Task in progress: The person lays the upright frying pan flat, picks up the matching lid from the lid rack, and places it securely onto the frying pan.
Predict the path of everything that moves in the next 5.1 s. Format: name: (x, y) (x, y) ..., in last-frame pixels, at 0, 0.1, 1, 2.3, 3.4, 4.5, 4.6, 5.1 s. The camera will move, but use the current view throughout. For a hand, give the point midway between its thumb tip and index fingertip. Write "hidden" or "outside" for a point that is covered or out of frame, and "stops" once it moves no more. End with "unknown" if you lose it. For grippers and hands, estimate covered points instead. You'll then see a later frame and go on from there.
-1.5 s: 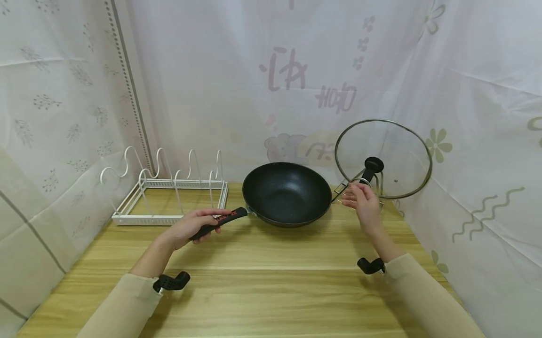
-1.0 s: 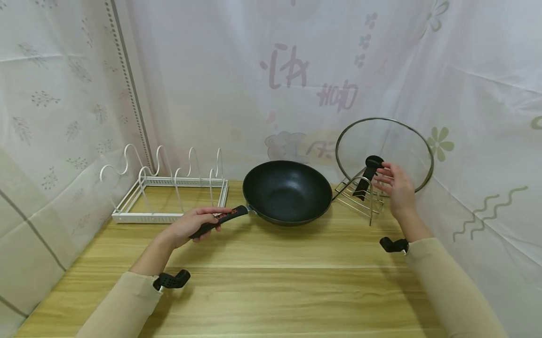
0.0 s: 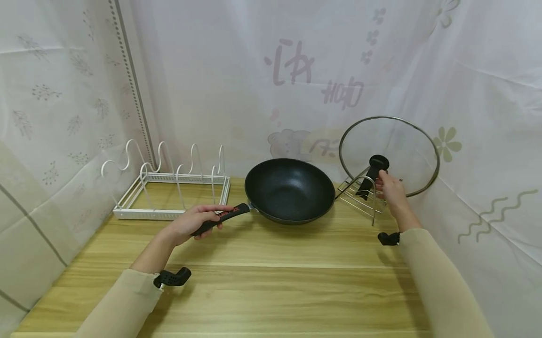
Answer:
glass pan lid with black handle: (389, 157) (389, 157) (389, 156) (395, 150) (416, 127) (397, 130) (395, 130) (385, 129)
right hand: (374, 172) (372, 172) (359, 170) (364, 165) (382, 144) (375, 141) (372, 141) (361, 138)

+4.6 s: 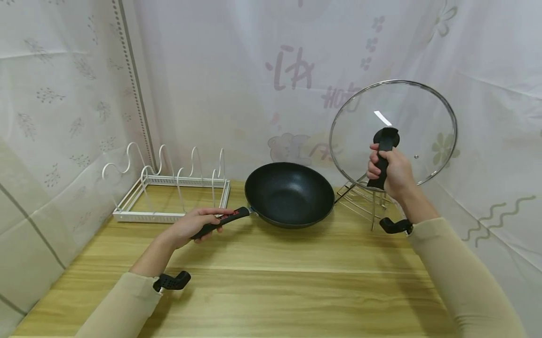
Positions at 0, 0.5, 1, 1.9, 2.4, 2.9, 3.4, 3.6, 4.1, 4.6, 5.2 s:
glass pan lid with black handle: (393, 135) (383, 134) (363, 137) (330, 154) (315, 166) (306, 175) (300, 181) (298, 182) (293, 187) (290, 191) (290, 192)
right hand: (371, 146) (360, 143) (348, 144) (318, 156) (306, 163) (298, 167) (291, 169) (288, 170) (283, 174) (280, 178) (279, 178)

